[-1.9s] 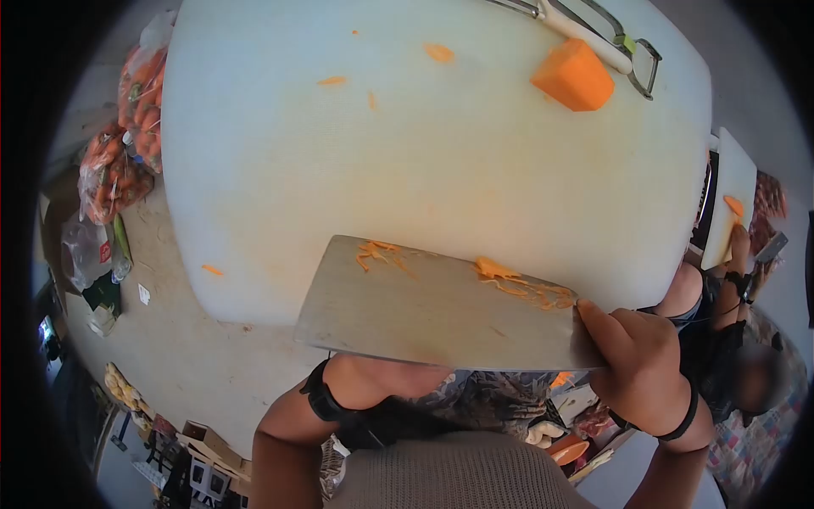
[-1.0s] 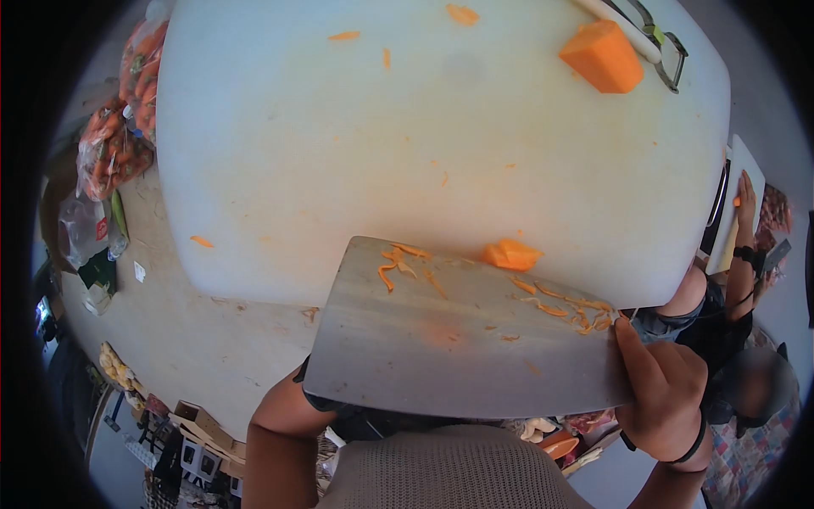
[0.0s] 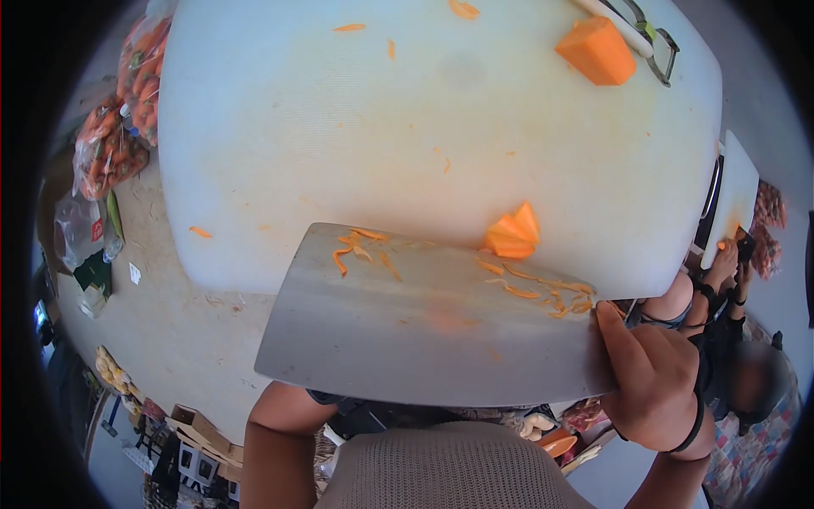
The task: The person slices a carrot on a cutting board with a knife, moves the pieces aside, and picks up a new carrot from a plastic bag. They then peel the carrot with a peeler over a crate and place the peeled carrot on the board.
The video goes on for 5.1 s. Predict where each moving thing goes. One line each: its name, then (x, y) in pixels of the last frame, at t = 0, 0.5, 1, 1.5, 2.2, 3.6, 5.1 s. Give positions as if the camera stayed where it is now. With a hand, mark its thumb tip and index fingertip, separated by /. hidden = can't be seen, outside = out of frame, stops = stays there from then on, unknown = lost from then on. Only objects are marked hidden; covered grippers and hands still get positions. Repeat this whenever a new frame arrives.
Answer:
steel cleaver: (435, 324) (420, 302) (403, 323) (431, 330) (411, 301) (398, 277) (397, 277)
left hand: (425, 321)/(435, 290) (439, 329)/(452, 301) (447, 328)/(459, 300) (448, 332)/(461, 305) (453, 332)/(466, 306) (462, 317)/(471, 282) unknown
right hand: (617, 353)/(608, 307) (598, 339)/(592, 290) (598, 347)/(585, 294) (616, 351)/(606, 305) (591, 323)/(578, 273) (568, 317)/(566, 280) (570, 321)/(581, 310)

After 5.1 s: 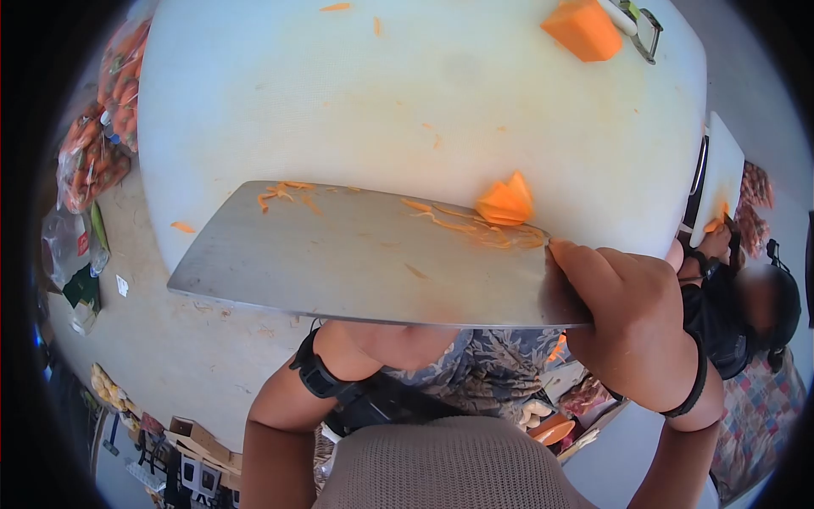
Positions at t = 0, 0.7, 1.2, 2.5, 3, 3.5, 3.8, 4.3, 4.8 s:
steel cleaver: (379, 257) (362, 277) (389, 294) (354, 222) (391, 262) (364, 213) (362, 233) (393, 251) (371, 222)
right hand: (565, 293)/(576, 280) (573, 318)/(549, 259) (603, 343)/(580, 273) (531, 276)/(543, 275) (580, 326)/(578, 283) (571, 290)/(546, 246) (569, 304)/(543, 254) (590, 326)/(567, 276) (571, 294)/(546, 255)

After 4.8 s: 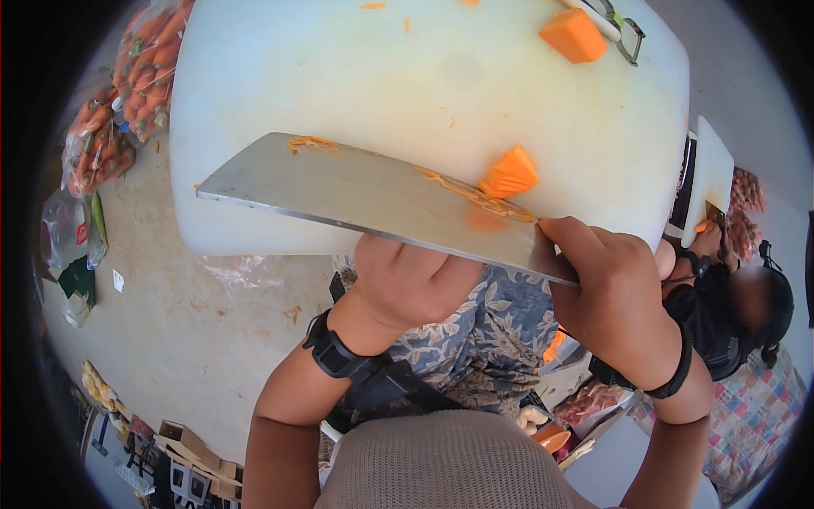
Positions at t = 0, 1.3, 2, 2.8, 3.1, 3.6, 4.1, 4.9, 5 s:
steel cleaver: (388, 201) (538, 125) (500, 162) (521, 129) (523, 125) (526, 123) (535, 114) stops
sliced carrot piece: (510, 174) (513, 179) (514, 192) (521, 184) (528, 183) (530, 191) (526, 191) (522, 186) (522, 186)
left hand: (460, 236)/(477, 221) (476, 224)/(498, 203) (483, 214)/(505, 190) (501, 195)/(524, 176) (503, 204)/(527, 182) (520, 179)/(534, 157) (518, 185)/(521, 173) (475, 223)/(476, 201) (466, 230)/(467, 211)
right hand: (572, 270)/(548, 230) (617, 261)/(620, 238) (600, 257)/(607, 250) (600, 233)/(607, 233) (603, 231)/(608, 230) (605, 232)/(609, 229) (604, 229)/(616, 229) stops

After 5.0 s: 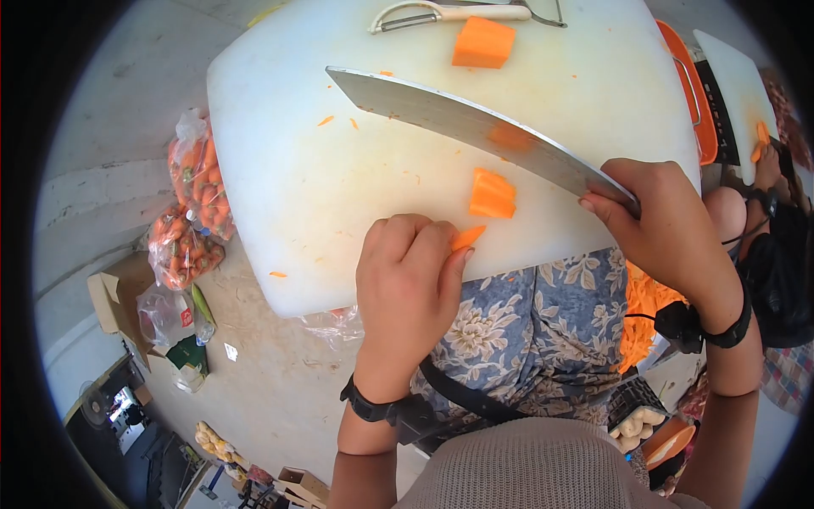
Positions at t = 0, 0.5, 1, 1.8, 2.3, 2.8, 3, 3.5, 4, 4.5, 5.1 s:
steel cleaver: (481, 127) (476, 130) (454, 198) (464, 243) (523, 239) (502, 221) (464, 217) (484, 231) (441, 240) (456, 228) (454, 245)
sliced carrot piece: (492, 195) (492, 195) (498, 218) (485, 194) stops
left hand: (459, 249)/(448, 235) (457, 219)/(442, 191) (475, 238)/(481, 208) (471, 253)/(476, 235) (468, 251)/(473, 226) (470, 232)/(468, 222) (467, 237)/(469, 224) (462, 250)/(469, 234) stops
right hand: (592, 200)/(614, 197) (594, 205)/(604, 200) (602, 242)/(602, 229) (622, 257)/(601, 215) (676, 264)/(646, 222) (640, 243)/(624, 222) (623, 247)/(598, 221) (640, 256)/(618, 229) (616, 262)/(584, 225) (615, 252)/(601, 235) (627, 269)/(594, 226)

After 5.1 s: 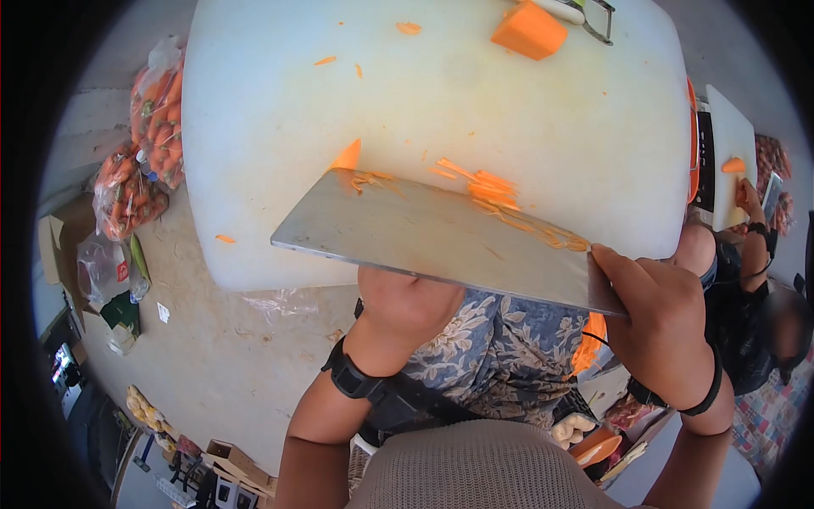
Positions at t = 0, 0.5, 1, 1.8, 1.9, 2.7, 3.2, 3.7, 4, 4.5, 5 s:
steel cleaver: (445, 239) (448, 239) (415, 195) (449, 232) (447, 233) (439, 214) (434, 195) (439, 178) (449, 195) (430, 170) (508, 192)
sliced carrot piece: (491, 188) (489, 187) (486, 176) (489, 180) (488, 180) (487, 178) (484, 175) (487, 183) (493, 192) (487, 194) (484, 230)
left hand: (453, 252)/(466, 236) (462, 253)/(466, 234) (458, 236)/(467, 217) (454, 245)/(464, 227) (455, 245)/(465, 225) (449, 246)/(464, 224) (453, 232)/(459, 213) (455, 237)/(467, 211) (455, 239)/(467, 221) (468, 232)/(474, 222) (373, 220)/(341, 193)
right hand: (619, 297)/(603, 252) (622, 291)/(603, 252) (593, 263)/(574, 238) (630, 298)/(604, 253) (631, 295)/(603, 251) (608, 284)/(589, 252) (604, 273)/(582, 246) (580, 276)/(583, 259) (580, 288)/(586, 276) (543, 259)/(559, 251) (576, 306)/(588, 295)

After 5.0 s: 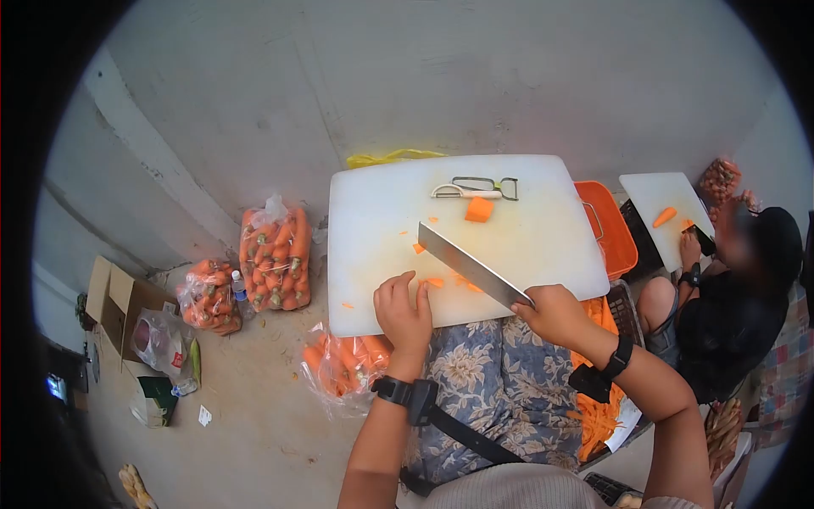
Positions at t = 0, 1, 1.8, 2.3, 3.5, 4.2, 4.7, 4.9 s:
steel cleaver: (471, 267) (500, 302) (640, 234) (573, 238) stops
sliced carrot piece: (466, 282) hidden hidden (420, 285) (458, 291) stops
left hand: (425, 286)/(414, 274) (428, 282)/(426, 277) (426, 283)/(425, 277) (425, 295)/(405, 277) (437, 287)/(433, 281) (441, 295)/(439, 284) (433, 297)/(428, 287) (451, 296)/(449, 284)
right hand: (515, 306)/(527, 309) (539, 338)/(540, 325) (619, 266)/(622, 275) (586, 282)/(592, 288) (588, 285)/(594, 270) stops

